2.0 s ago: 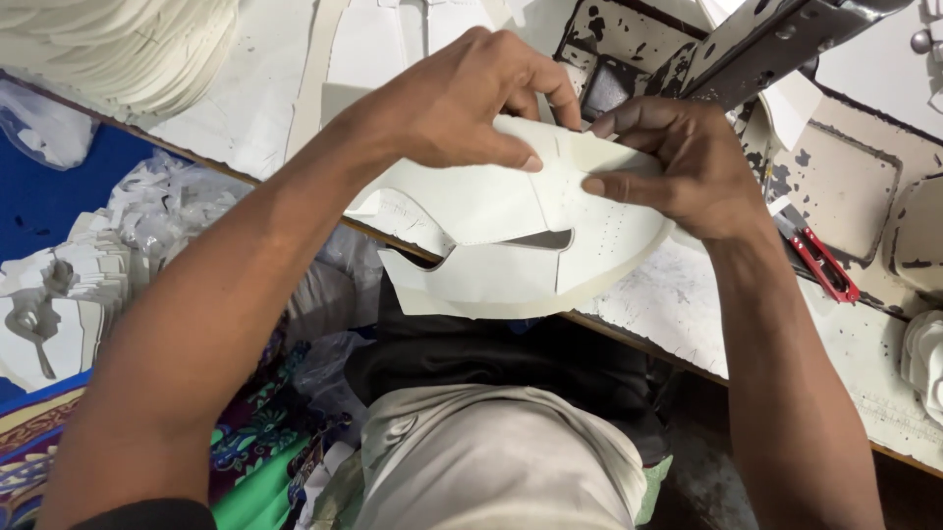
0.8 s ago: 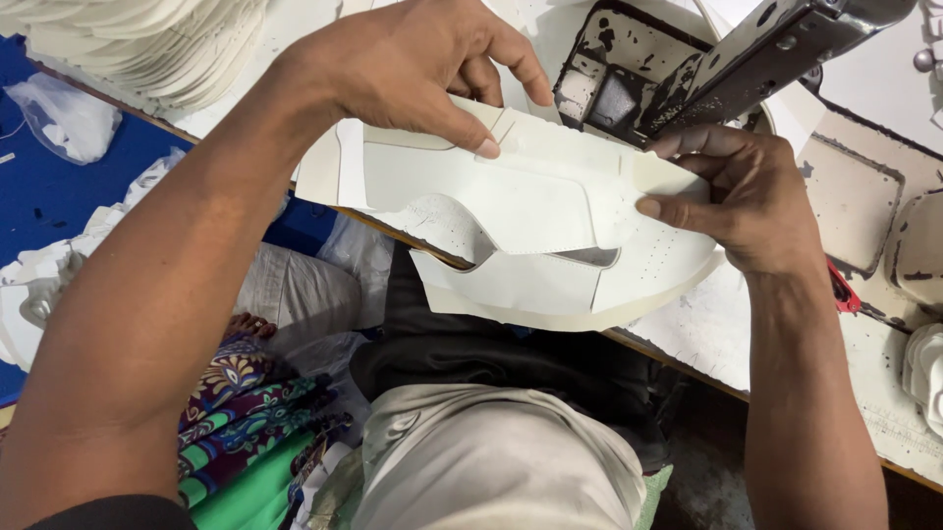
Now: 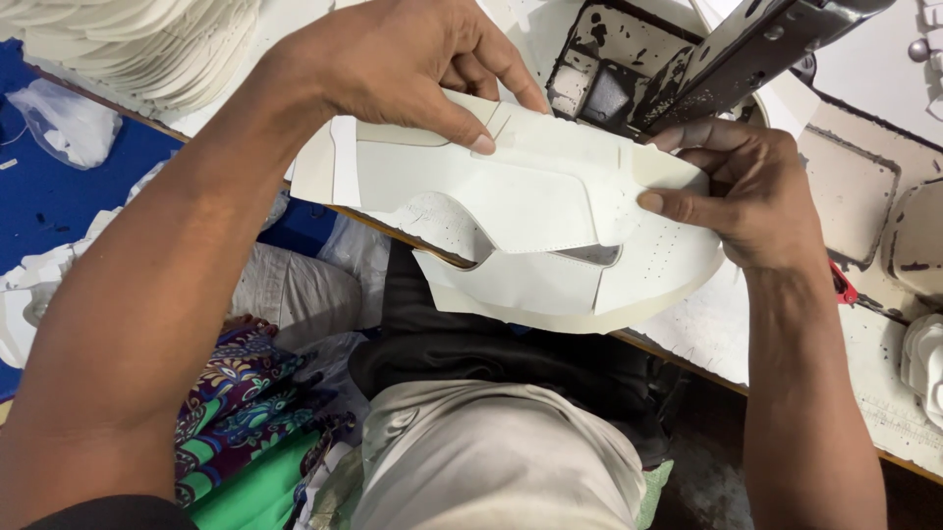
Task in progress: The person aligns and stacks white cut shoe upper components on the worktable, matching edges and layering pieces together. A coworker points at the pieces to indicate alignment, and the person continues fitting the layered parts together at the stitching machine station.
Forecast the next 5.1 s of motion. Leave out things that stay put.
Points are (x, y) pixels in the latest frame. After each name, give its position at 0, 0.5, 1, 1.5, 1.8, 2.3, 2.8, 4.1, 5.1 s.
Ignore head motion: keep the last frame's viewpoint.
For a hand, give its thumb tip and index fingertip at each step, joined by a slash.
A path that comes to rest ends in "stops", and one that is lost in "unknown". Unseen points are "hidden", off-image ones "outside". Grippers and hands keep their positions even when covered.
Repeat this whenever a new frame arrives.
large white shoe upper with cream border: (536, 221) (503, 216) (506, 225) (503, 224) (506, 220) (514, 229) (484, 191) (300, 171) hidden
small white L-shaped pattern piece: (616, 162) (591, 148) (618, 234) (701, 262) (752, 204) (632, 149) (816, 214) (743, 192) (712, 194)
left hand: (481, 149)/(534, 100) (466, 131)/(505, 87) (456, 146)/(496, 99) (445, 146)/(476, 108) (448, 143)/(481, 99) (480, 139)/(509, 113) (445, 163)/(481, 89) (23, 294)/outside (500, 328)/(511, 293)
right hand: (648, 202)/(658, 152) (571, 188)/(610, 142) (678, 213)/(665, 193) (786, 231)/(808, 244) (719, 192)/(754, 181) (634, 205)/(639, 198) (758, 246)/(755, 241) (705, 241)/(713, 241) (690, 248)/(698, 256)

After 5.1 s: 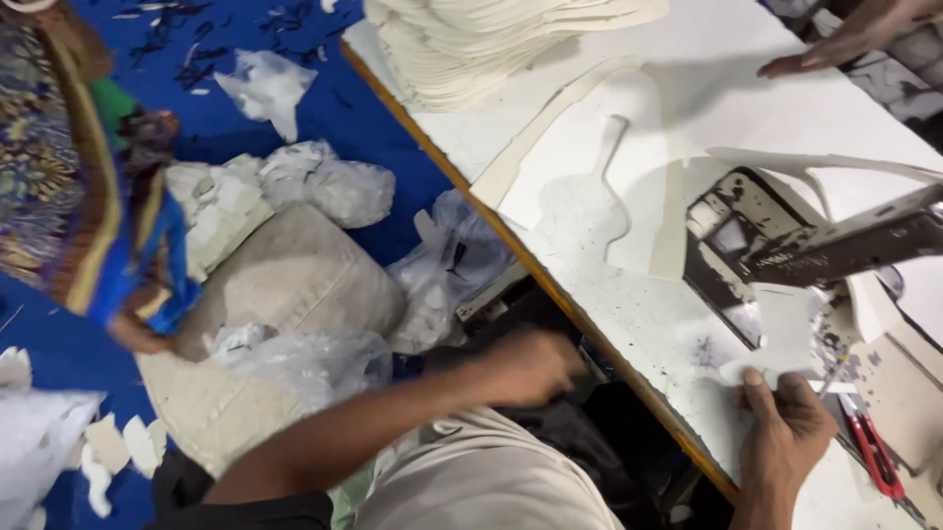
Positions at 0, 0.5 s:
small white L-shaped pattern piece: (781, 336) (712, 305)
left hand: (549, 381)/(571, 358) (660, 482)/(679, 459)
right hand: (751, 371)/(754, 382) (731, 348)/(741, 335)

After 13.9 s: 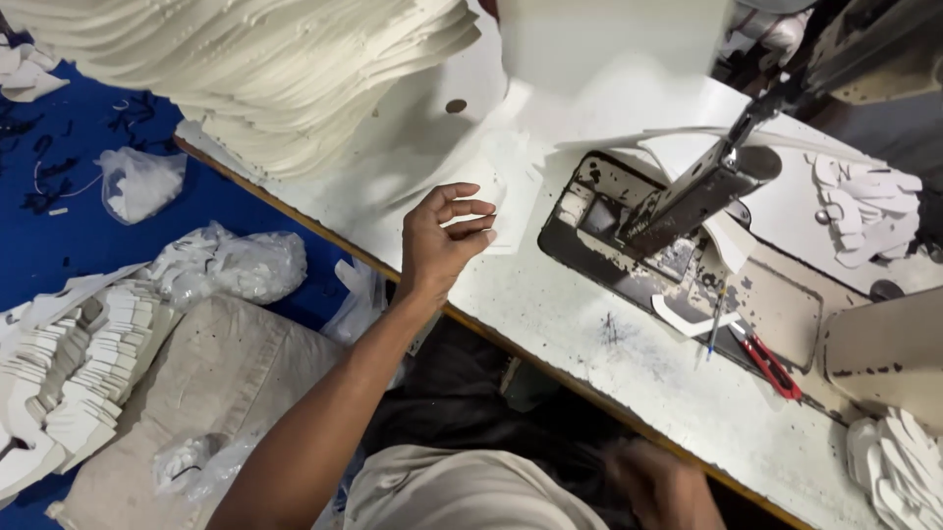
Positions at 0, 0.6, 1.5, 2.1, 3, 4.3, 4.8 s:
small white L-shaped pattern piece: (479, 184) (591, 246) (537, 219) (562, 236) (546, 232) (572, 217) (581, 227)
left hand: (494, 236)/(482, 194) (529, 281)/(516, 241) (533, 245)/(534, 244) (539, 261)/(534, 259) (545, 269)/(537, 286) (568, 266)/(568, 231) (574, 281)/(573, 244)
right hand: (612, 467)/(610, 453) (544, 273)/(544, 272) (541, 250)/(551, 245) (544, 264)/(553, 259) (550, 277)/(560, 271) (652, 407)/(655, 393) (588, 281)/(592, 280)

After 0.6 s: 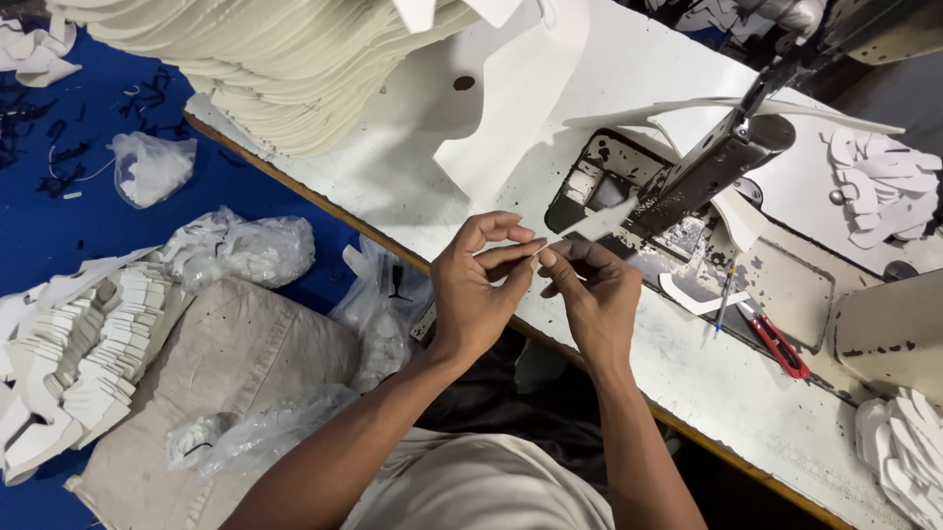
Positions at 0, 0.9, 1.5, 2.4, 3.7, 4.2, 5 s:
small white L-shaped pattern piece: (592, 227) (538, 200) (564, 218) (548, 215) (574, 198) (582, 207) (604, 214)
left hand: (529, 262)/(516, 221) (534, 226)/(534, 226) (539, 242)/(535, 241) (546, 252)/(538, 269) (569, 248)/(569, 212) (575, 262)/(574, 225) (570, 258)/(584, 225)
right hand: (544, 254)/(544, 254) (542, 232)/(551, 226) (545, 246)/(554, 241) (550, 261)/(561, 254) (652, 390)/(654, 377) (589, 262)/(592, 262) (612, 221)/(623, 203)

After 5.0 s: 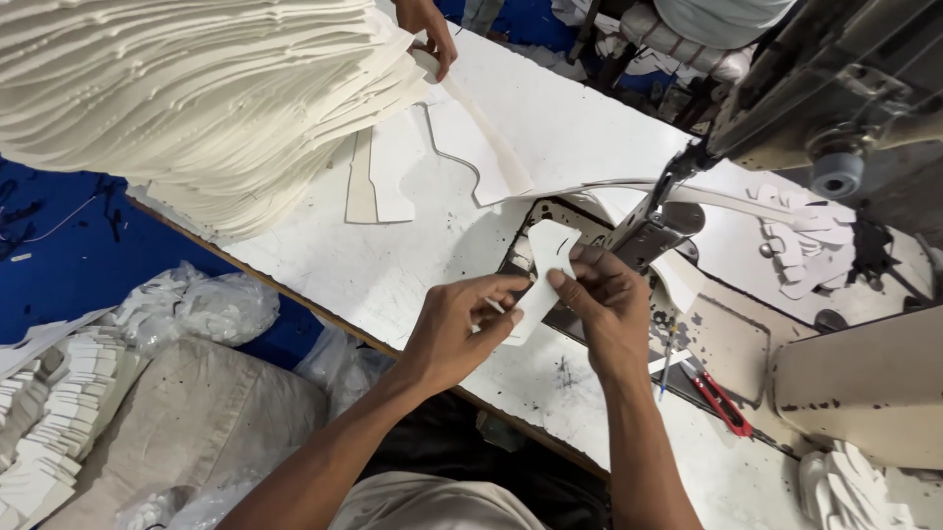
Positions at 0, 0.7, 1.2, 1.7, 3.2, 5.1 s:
small white L-shaped pattern piece: (545, 272) (422, 231) (389, 195) (382, 193) (355, 187) (492, 108)
left hand: (515, 317)/(527, 284) (413, 239)/(414, 233) (354, 190)/(358, 180) (352, 191)/(355, 180) (356, 210)/(342, 194) (506, 110)/(490, 98)
right hand: (553, 278)/(563, 259) (532, 338)/(533, 327) (519, 347)/(522, 341) (521, 349)/(524, 344) (655, 435)/(663, 429) unknown

